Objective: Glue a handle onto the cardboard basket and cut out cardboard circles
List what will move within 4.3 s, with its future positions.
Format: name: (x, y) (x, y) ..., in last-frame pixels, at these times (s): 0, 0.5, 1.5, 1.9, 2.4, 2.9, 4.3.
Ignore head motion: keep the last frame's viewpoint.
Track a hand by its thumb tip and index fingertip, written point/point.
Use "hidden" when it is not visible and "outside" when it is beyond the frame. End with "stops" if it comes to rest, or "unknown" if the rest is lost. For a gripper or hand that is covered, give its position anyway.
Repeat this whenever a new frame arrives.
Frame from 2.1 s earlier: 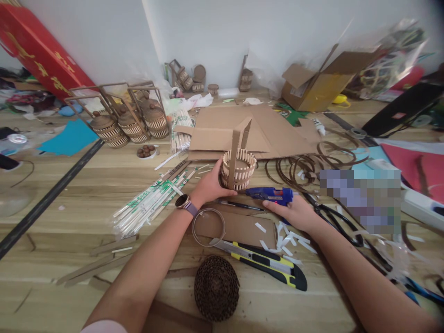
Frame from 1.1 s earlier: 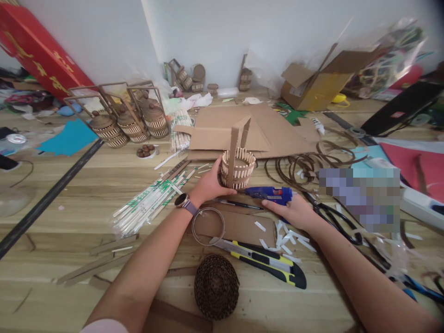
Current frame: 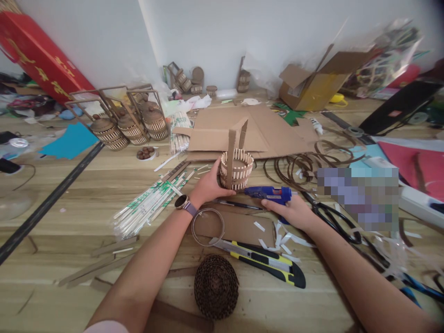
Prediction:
left hand: (236, 194)/(222, 155) (235, 197)/(224, 154) (236, 195)/(221, 151) (234, 194)/(219, 151) (235, 196)/(222, 149) (229, 191)/(221, 189) (218, 187)/(216, 189)
right hand: (260, 201)/(257, 201) (264, 201)/(269, 207) (266, 204)/(265, 205) (266, 205)/(271, 209) stops

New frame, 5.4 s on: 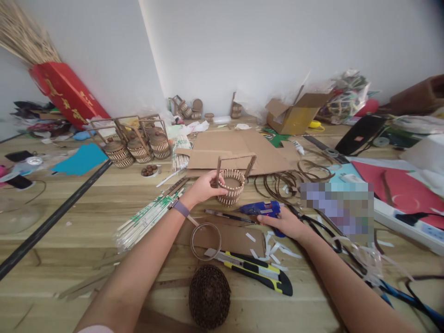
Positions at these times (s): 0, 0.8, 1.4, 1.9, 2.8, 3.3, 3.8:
left hand: (226, 192)/(223, 184) (227, 182)/(223, 168) (243, 162)/(247, 158) (240, 161)/(247, 159) (229, 152)/(227, 164) (232, 156)/(222, 160) (232, 158)/(222, 160)
right hand: (255, 218)/(254, 219) (256, 218)/(263, 222) stops

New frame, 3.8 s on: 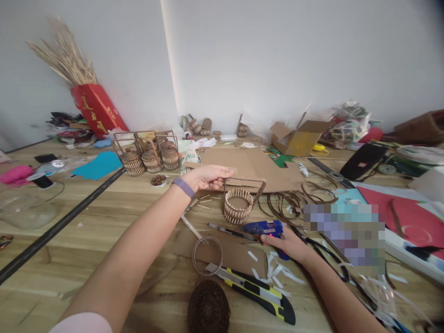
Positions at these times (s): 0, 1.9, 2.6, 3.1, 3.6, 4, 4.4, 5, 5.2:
blue hot glue gun: (268, 228) (267, 228) (267, 228) (267, 228) (267, 229) (268, 230) (269, 230) (277, 228) (273, 237)
small brown bead: hidden hidden hidden hidden hidden hidden hidden (165, 179) (174, 194)
left hand: (237, 174)/(228, 176) (232, 178)/(224, 178) (237, 176)/(224, 179) (237, 174)/(225, 176) (227, 180)/(229, 177) (193, 175)/(191, 174) (165, 180)/(162, 177) (167, 178)/(167, 177) (175, 194)/(177, 192)
right hand: (258, 237)/(265, 242) (258, 237)/(265, 242) (258, 237)/(265, 242) (258, 237)/(264, 242) (258, 237)/(265, 243) (260, 236)/(267, 243) (261, 234)/(265, 241) (271, 267)/(251, 241) (275, 289)/(255, 253)

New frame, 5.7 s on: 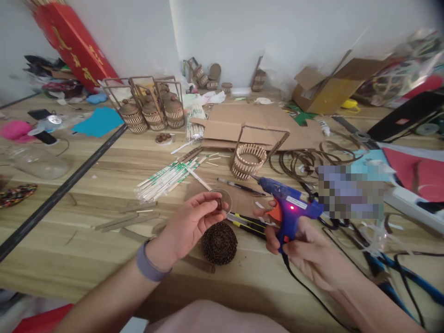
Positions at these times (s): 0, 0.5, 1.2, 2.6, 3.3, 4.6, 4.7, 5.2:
blue hot glue gun: (291, 201) (285, 202) (281, 203) (296, 228) (299, 234) (295, 229) stops
coiled brown cardboard disc: (220, 243) (220, 243) (223, 243) (225, 221) (226, 222) (228, 228) stops
small brown bead: (220, 203) (222, 214) hidden hidden hidden hidden hidden hidden
left hand: (220, 204)/(219, 197) (220, 210)/(227, 208) (226, 260)/(229, 227) (240, 242)/(230, 196) (242, 246)/(237, 207) (247, 257)/(239, 213) stops
right hand: (280, 247)/(267, 218) (283, 243)/(269, 217) (280, 233)/(266, 214) (280, 236)/(273, 242) (275, 242)/(274, 237) (281, 233)/(283, 252) stops

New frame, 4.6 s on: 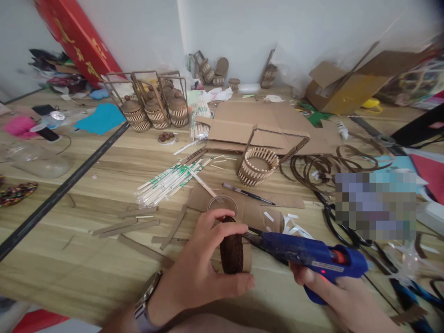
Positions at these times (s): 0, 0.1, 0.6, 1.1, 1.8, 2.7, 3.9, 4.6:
blue hot glue gun: (316, 256) (316, 257) (316, 257) (318, 256) (313, 250) (299, 243) (299, 234) (290, 224)
coiled brown cardboard disc: (234, 248) (234, 247) (235, 250) (235, 254) (233, 257) (212, 223) (219, 251) (245, 258)
left hand: (257, 288)/(248, 232) (257, 289)/(248, 232) (257, 291)/(248, 233) (258, 300)/(247, 235) (247, 305)/(241, 238) (196, 200)/(218, 207) (234, 270)/(235, 235) (252, 288)/(257, 261)
right hand: (300, 264)/(298, 280) (300, 266)/(297, 280) (297, 265)/(296, 279) (300, 266)/(304, 285) (321, 267)/(302, 283) (301, 255)/(285, 265) (301, 243)/(289, 258) (287, 228)/(278, 237)

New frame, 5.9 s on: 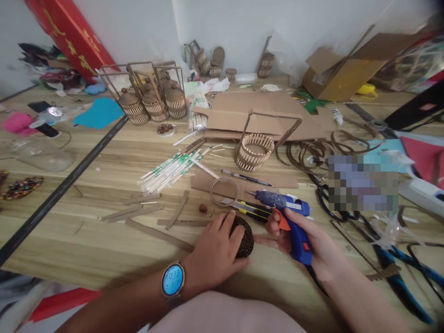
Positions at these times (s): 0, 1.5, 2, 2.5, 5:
blue hot glue gun: (286, 205) hidden (330, 242) (324, 243) (328, 240)
left hand: (247, 264)/(243, 232) (239, 259)/(238, 217) (244, 259)/(246, 205) (242, 259)/(252, 209) (249, 249)/(249, 210)

